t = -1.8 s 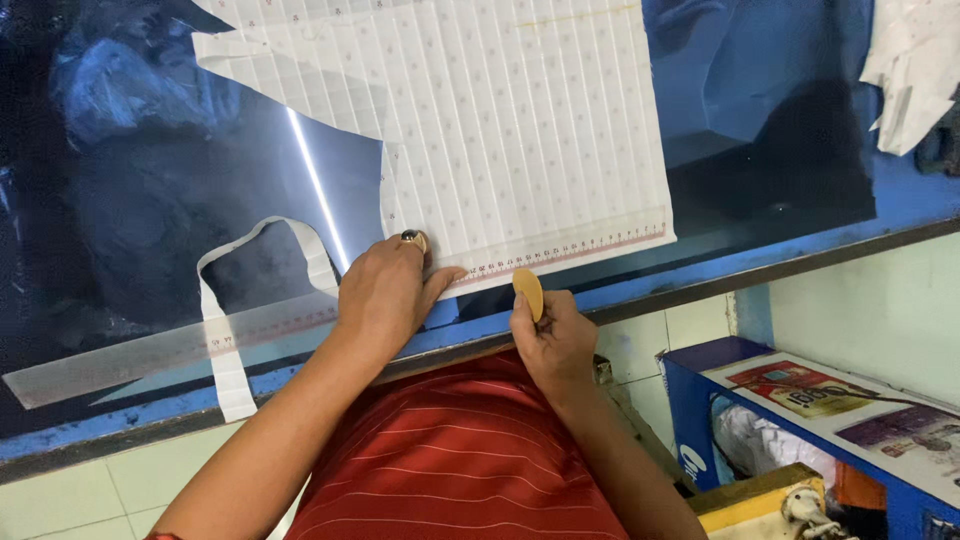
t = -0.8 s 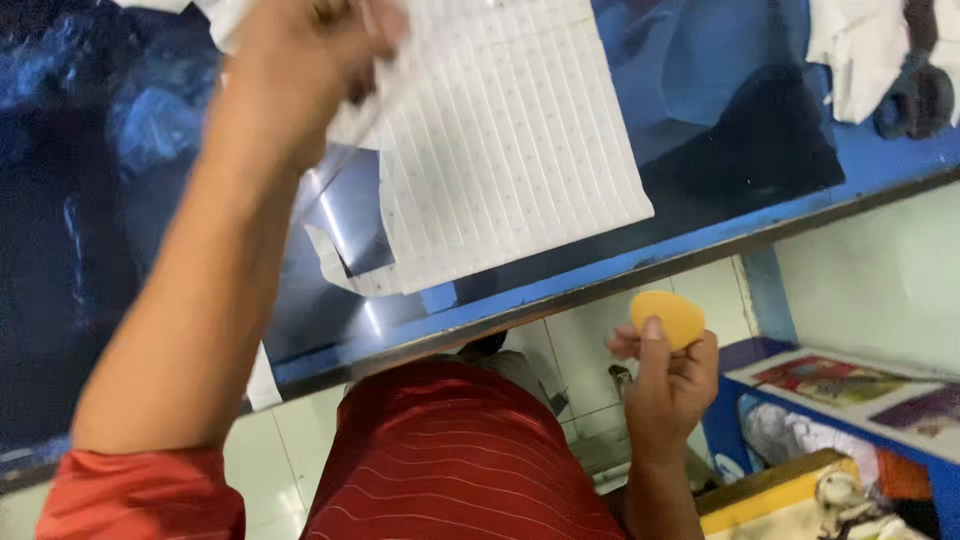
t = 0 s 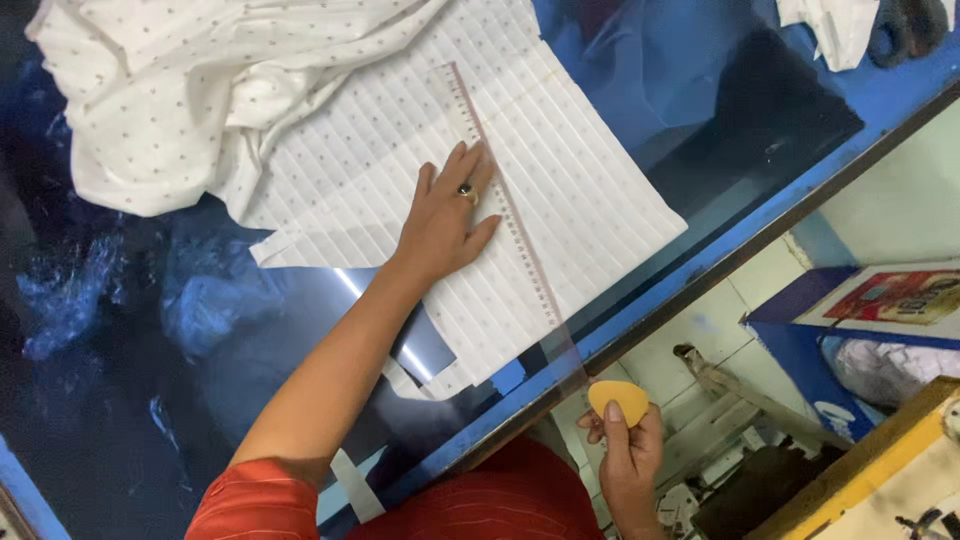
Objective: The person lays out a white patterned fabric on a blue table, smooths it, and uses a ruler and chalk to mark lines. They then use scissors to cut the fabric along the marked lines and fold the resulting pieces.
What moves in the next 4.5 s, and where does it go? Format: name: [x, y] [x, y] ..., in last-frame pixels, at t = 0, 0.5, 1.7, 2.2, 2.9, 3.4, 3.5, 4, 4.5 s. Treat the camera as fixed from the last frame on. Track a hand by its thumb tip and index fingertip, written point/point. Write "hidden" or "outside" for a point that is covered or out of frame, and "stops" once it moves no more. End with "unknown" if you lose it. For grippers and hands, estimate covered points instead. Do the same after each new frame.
clear plastic ruler: [519, 278] [520, 274] [520, 282] [519, 272] [516, 280] [519, 283] [522, 285] [536, 300] [656, 157]
yellow tailor's chalk: [618, 401] [600, 401] [624, 361] [514, 118] [527, 200] [577, 344] [603, 344] [609, 396] [827, 219]
left hand: [495, 227]/[486, 171] [505, 225]/[488, 170] [516, 258]/[487, 163] [521, 259]/[490, 168] [517, 256]/[490, 170] [514, 253]/[491, 172] [513, 253]/[490, 174] [522, 241]/[484, 174] [523, 112]/[507, 105]
right hand: [614, 418]/[607, 405] [597, 417]/[594, 407] [622, 378]/[616, 378] [509, 142]/[529, 107] [521, 223]/[524, 190] [575, 359]/[572, 328] [596, 367]/[605, 329] [616, 401]/[606, 404] [838, 229]/[835, 240]

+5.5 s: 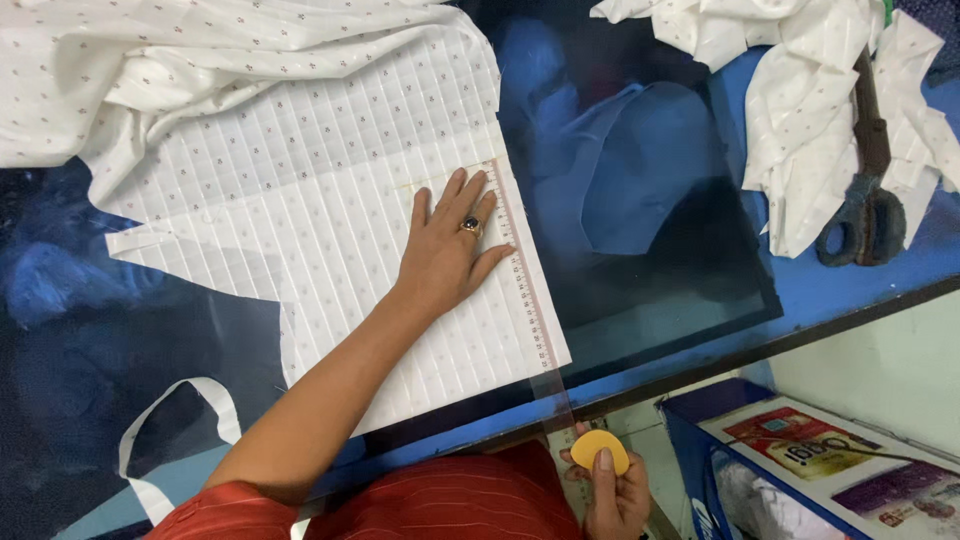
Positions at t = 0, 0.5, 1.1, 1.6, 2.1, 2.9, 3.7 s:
clear plastic ruler: [540, 368] [518, 344] [494, 305] [497, 360] [497, 392] [195, 255] [185, 223]
yellow tailor's chalk: [600, 451] [526, 176] [510, 152] [554, 172] [632, 472] [519, 147] [495, 153]
left hand: [510, 254]/[492, 202] [513, 252]/[494, 202] [504, 253]/[491, 198] [489, 264]/[484, 212] [483, 265]/[476, 208] [240, 273]/[221, 284] [217, 259]/[176, 275]
right hand: [607, 461]/[601, 457] [539, 198]/[538, 191] [521, 166]/[517, 159] [574, 185]/[580, 181] [638, 477]/[635, 468] [534, 166]/[527, 156] [514, 172]/[508, 164]

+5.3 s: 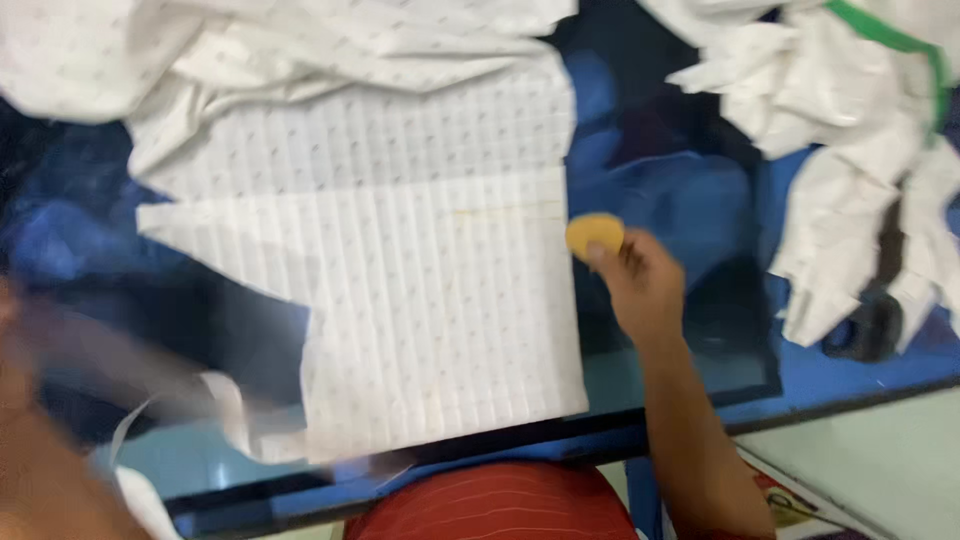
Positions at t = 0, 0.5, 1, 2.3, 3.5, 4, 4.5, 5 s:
yellow tailor's chalk: [595, 234] [658, 307] stops
black tailor's scissors: [883, 273] [883, 273] [883, 273] [932, 268] [885, 351] stops
cut white patterned fabric piece: [833, 218] [833, 218] [833, 218] [825, 169] [876, 184] [856, 25] [312, 227] [166, 279]
right hand: [598, 252]/[604, 250] [640, 312]/[663, 302] [716, 300]/[713, 300] [909, 275]/[929, 279] outside unknown

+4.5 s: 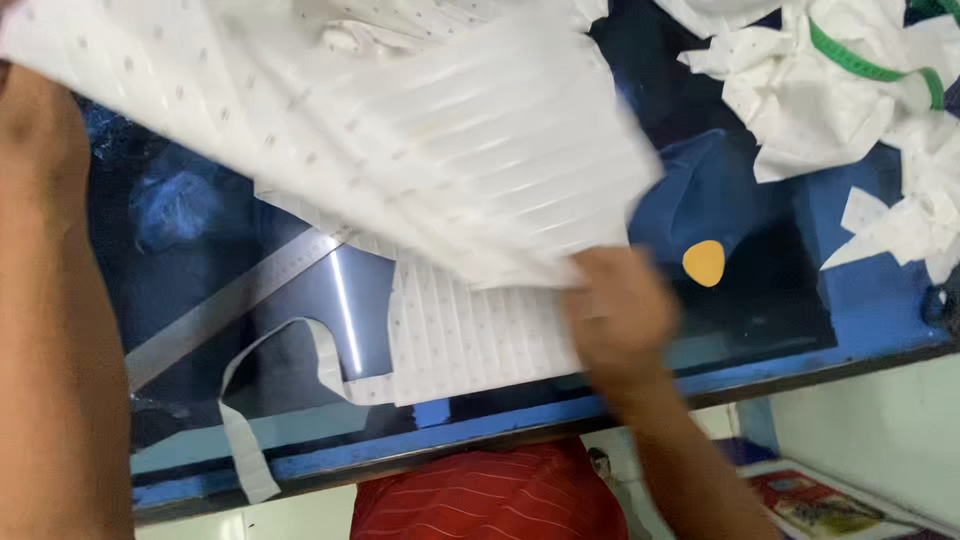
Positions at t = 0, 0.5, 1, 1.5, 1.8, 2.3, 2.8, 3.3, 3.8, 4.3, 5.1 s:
cut white patterned fabric piece: [420, 150] [293, 208] [416, 90] [392, 176] [385, 180] [366, 178] [365, 179] [367, 181] [378, 180] [356, 193] [382, 212]
right hand: [590, 284]/[579, 267] [503, 300]/[497, 282] [650, 247]/[644, 232] [450, 312]/[423, 292] [421, 314]/[392, 298] [412, 311]/[385, 300] [411, 311]/[382, 302] [412, 315]/[386, 304] [393, 350]/[409, 306] [685, 278]/[692, 273] [685, 274]/[719, 266]

